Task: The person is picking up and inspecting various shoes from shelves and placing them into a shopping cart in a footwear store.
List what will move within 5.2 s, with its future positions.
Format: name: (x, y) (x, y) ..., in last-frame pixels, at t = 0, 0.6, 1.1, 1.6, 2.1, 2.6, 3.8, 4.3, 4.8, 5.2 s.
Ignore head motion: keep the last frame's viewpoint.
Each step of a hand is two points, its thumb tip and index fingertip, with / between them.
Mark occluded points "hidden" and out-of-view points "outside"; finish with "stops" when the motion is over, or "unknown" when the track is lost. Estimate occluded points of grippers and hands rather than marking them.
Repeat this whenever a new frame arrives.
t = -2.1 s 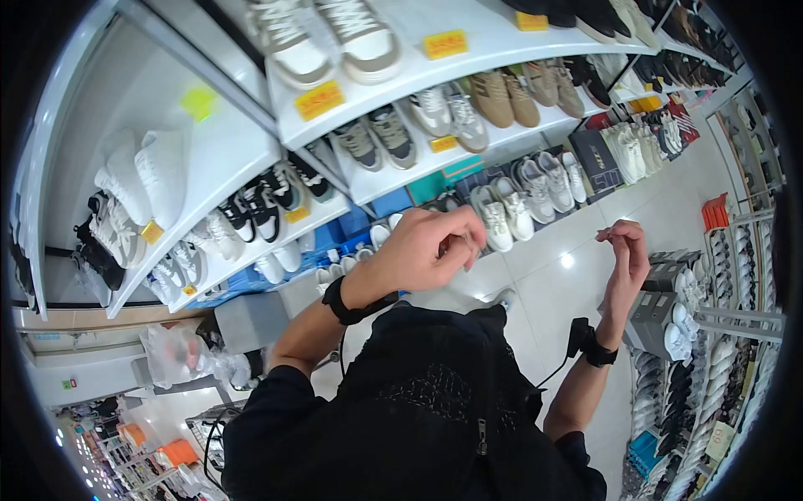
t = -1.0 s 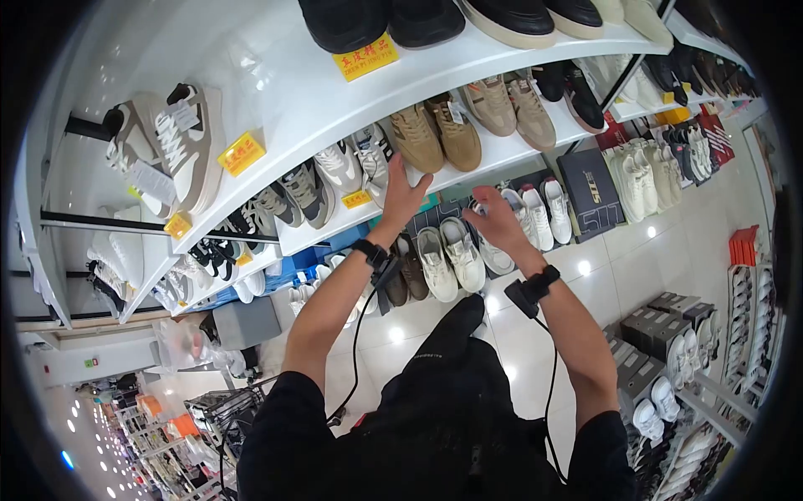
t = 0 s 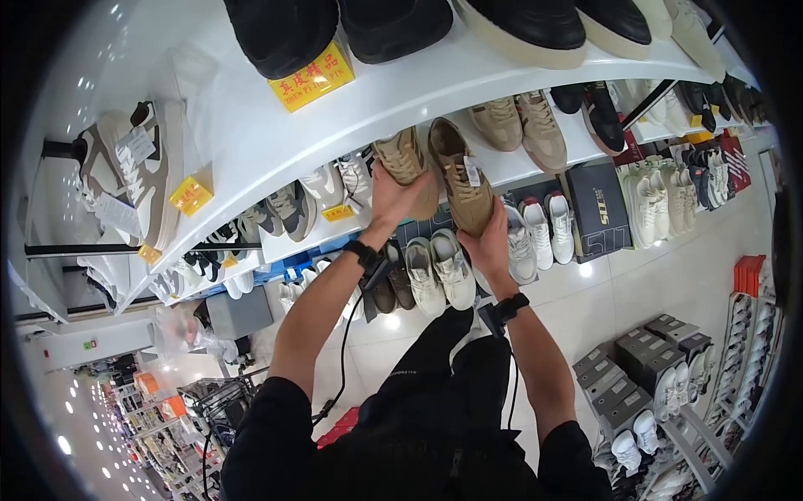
tan sneaker with white stuffing: (406, 165) (472, 317) (540, 452) (428, 436) (353, 354) (344, 335) (381, 341) (396, 352) (380, 352) (379, 345)
tan sneaker with price tag: (462, 178) (593, 318) (630, 435) (551, 429) (428, 399) (400, 382) (565, 317) (583, 323) (570, 329) (572, 325)
left hand: (423, 181)/(394, 162) (500, 365)/(467, 304) (562, 483)/(535, 433) (477, 476)/(395, 424) (406, 419)/(346, 331) (377, 394)/(341, 314) (410, 408)/(306, 332) (391, 432)/(332, 316) (390, 423)/(332, 316) (394, 417)/(327, 312)
right hand: (465, 230)/(497, 198) (583, 400)/(617, 329) (606, 478)/(630, 411) (543, 469)/(601, 386) (461, 445)/(543, 359) (447, 431)/(530, 348) (540, 372)/(581, 308) (540, 376)/(590, 318) (519, 386)/(591, 323) (516, 385)/(593, 321)

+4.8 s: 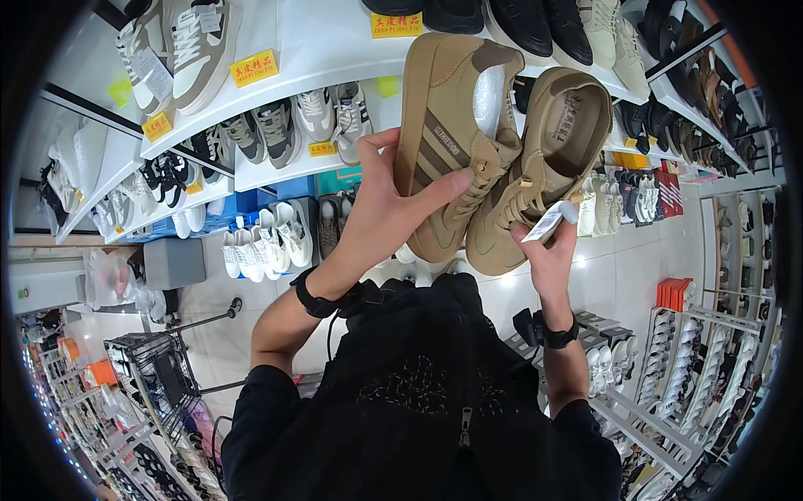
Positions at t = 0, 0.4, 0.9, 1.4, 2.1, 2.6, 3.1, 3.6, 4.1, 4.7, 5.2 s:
tan sneaker with white stuffing: (457, 140) (456, 137) (455, 152) (443, 158) (381, 216) (347, 220) (381, 220) (412, 226) (442, 233) (559, 297) (613, 336)
tan sneaker with price tag: (542, 169) (543, 168) (538, 173) (537, 179) (466, 192) (474, 196) (449, 224) (468, 234) (501, 247) (591, 316) (625, 343)
left hand: (465, 179)/(409, 136) (467, 174)/(404, 134) (426, 166)/(403, 143) (379, 179)/(384, 136) (342, 247)/(347, 200) (287, 233)/(327, 211) (333, 213)/(354, 197) (424, 251)/(409, 205) (448, 262)/(439, 227) (559, 343)/(559, 283) (609, 377)/(601, 311)
right hand: (507, 230)/(549, 190) (504, 232)/(550, 189) (518, 227)/(543, 187) (525, 244)/(528, 200) (480, 219)/(468, 188) (499, 238)/(484, 206) (460, 260)/(468, 217) (477, 267)/(496, 217) (510, 282)/(519, 244) (574, 366)/(575, 334) (605, 375)/(622, 351)

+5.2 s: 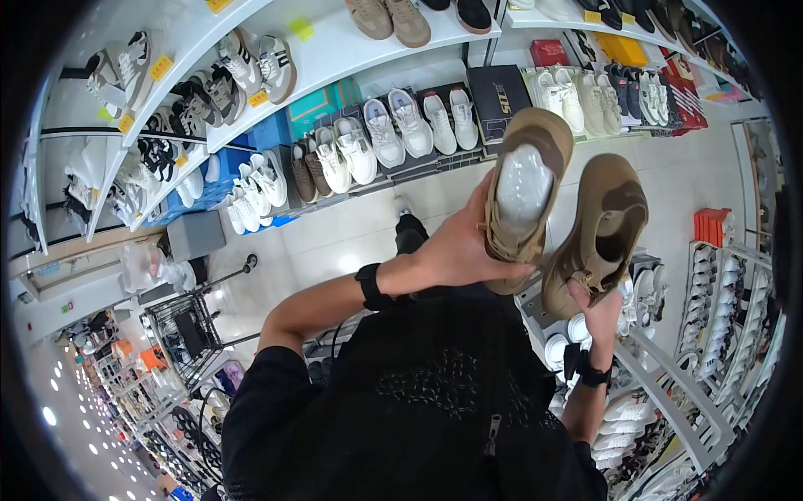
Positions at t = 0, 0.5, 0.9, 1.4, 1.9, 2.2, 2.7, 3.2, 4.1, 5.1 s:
tan sneaker with white stuffing: (522, 200) (559, 200) (564, 191) (607, 192) (627, 184) (663, 154) (676, 106) (697, 91) (729, 110) (698, 80)
tan sneaker with price tag: (596, 238) (599, 238) (608, 226) (636, 227) (658, 222) (686, 193) (705, 137) (716, 114) (732, 122) (725, 84)
left hand: (528, 273)/(494, 165) (555, 279)/(523, 169) (566, 261)/(541, 149) (623, 227)/(595, 150) (639, 180)/(611, 136) (646, 126)/(655, 111) (665, 72)/(665, 89) (691, 60)/(680, 64) (730, 89)/(719, 95) (690, 52)/(681, 52)
right hand: (564, 286)/(597, 253) (565, 317)/(618, 242) (608, 279)/(632, 223) (639, 261)/(653, 220) (665, 262)/(673, 222) (702, 228)/(693, 192) (728, 159)/(706, 132) (733, 130)/(714, 107) (742, 127)/(727, 115) (737, 122)/(722, 78)

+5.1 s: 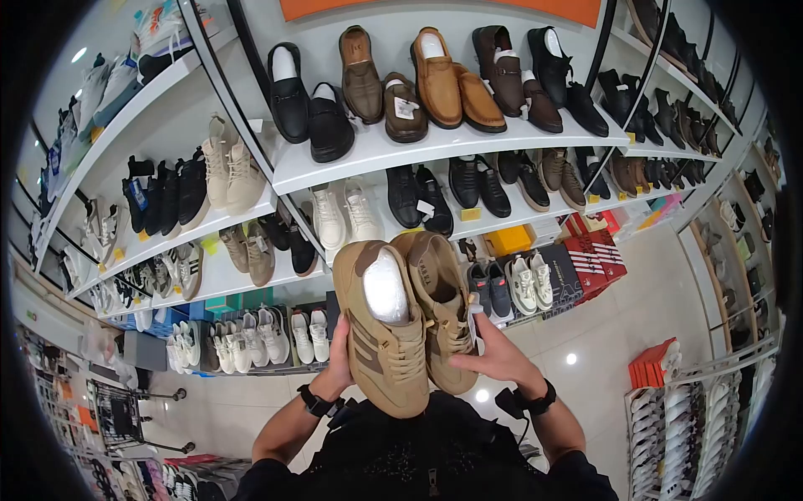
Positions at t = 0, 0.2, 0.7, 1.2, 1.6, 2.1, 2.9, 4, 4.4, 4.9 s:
tan sneaker with white stuffing: (383, 328) (355, 331) (279, 340) (217, 366) (200, 365) (166, 346) (155, 344) (189, 266) (209, 269) (202, 266)
tan sneaker with price tag: (443, 311) (385, 320) (250, 327) (199, 345) (179, 353) (146, 329) (116, 318) (192, 270) (196, 267) (195, 262)
left hand: (338, 311)/(373, 297) (315, 314)/(352, 302) (257, 333)/(290, 331) (211, 374)/(234, 365) (191, 367)/(211, 356) (156, 339)/(175, 335) (150, 340)/(161, 337) (195, 260)/(188, 249) (209, 257)/(208, 252) (204, 256)/(200, 248)
right hand: (447, 364)/(455, 298) (403, 371)/(423, 302) (316, 382)/(333, 333) (279, 396)/(271, 355) (250, 389)/(251, 353) (198, 368)/(207, 338) (161, 357)/(171, 325) (213, 287)/(228, 270) (213, 278)/(230, 261) (215, 286)/(225, 265)

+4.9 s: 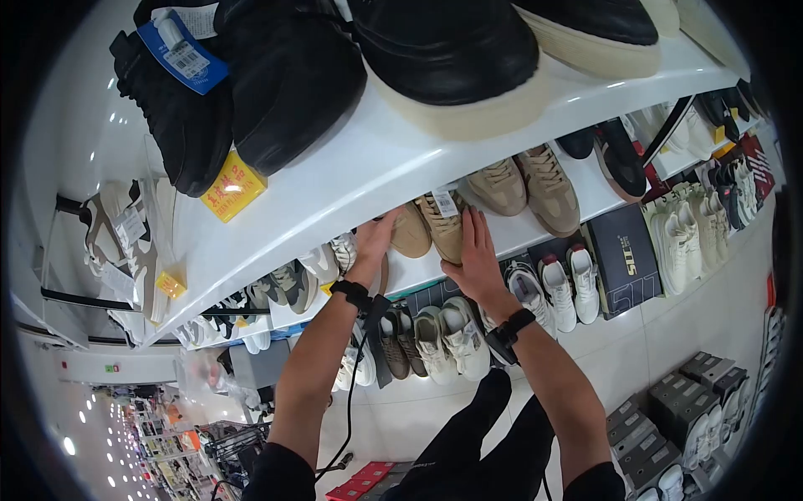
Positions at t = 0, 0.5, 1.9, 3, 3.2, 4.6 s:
tan sneaker with white stuffing: (409, 229) (400, 224) (391, 218) (416, 219) stops
tan sneaker with price tag: (445, 223) (444, 214) (461, 209) stops
left hand: (405, 205)/(375, 192) (400, 205)/(363, 195) (409, 220)/(355, 205) (423, 230)/(369, 214) (452, 291)/(435, 267) unknown
right hand: (447, 263)/(470, 212) (445, 259)/(474, 215) (526, 340)/(527, 326) (469, 271)/(494, 231) (539, 303)/(559, 262) unknown

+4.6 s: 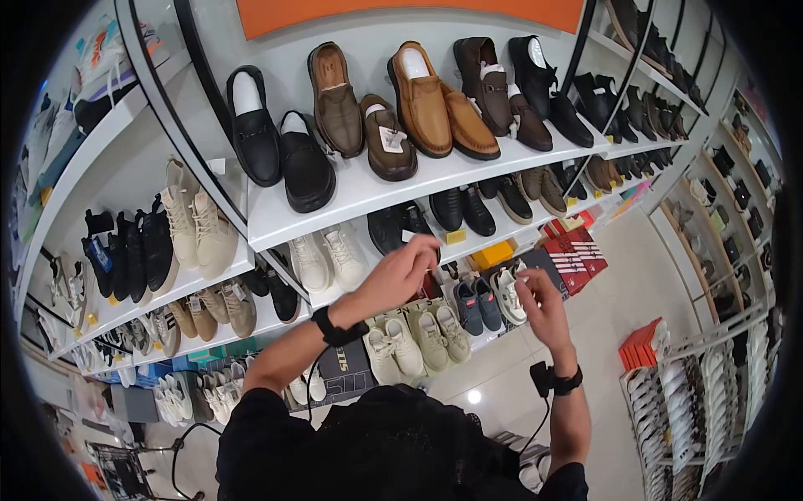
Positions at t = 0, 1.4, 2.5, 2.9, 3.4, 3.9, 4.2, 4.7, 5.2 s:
tan leather loafer with white stuffing: (420, 99) (438, 90) (430, 179) (414, 230) (433, 250) (500, 334) (506, 383) (513, 437) (340, 463)
tan leather loafer with price tag: (467, 124) (482, 114) (493, 137) (486, 141) (567, 188) (572, 335) (578, 375) (568, 372) (409, 433)
left hand: (431, 253)/(438, 243) (453, 98)/(400, 82) (427, 185)/(399, 175) (423, 243)/(391, 224) (436, 258)/(414, 236) (504, 331)/(470, 299) (513, 376)/(473, 341) (499, 449)/(451, 384) (379, 462)/(288, 421)
right hand: (520, 278)/(521, 270) (471, 158)/(492, 126) (503, 169)/(511, 149) (512, 174)/(498, 173) (552, 264)/(555, 232) (548, 346)/(551, 321) (550, 382)/(557, 341) (549, 386)/(535, 344) (441, 429)/(430, 369)

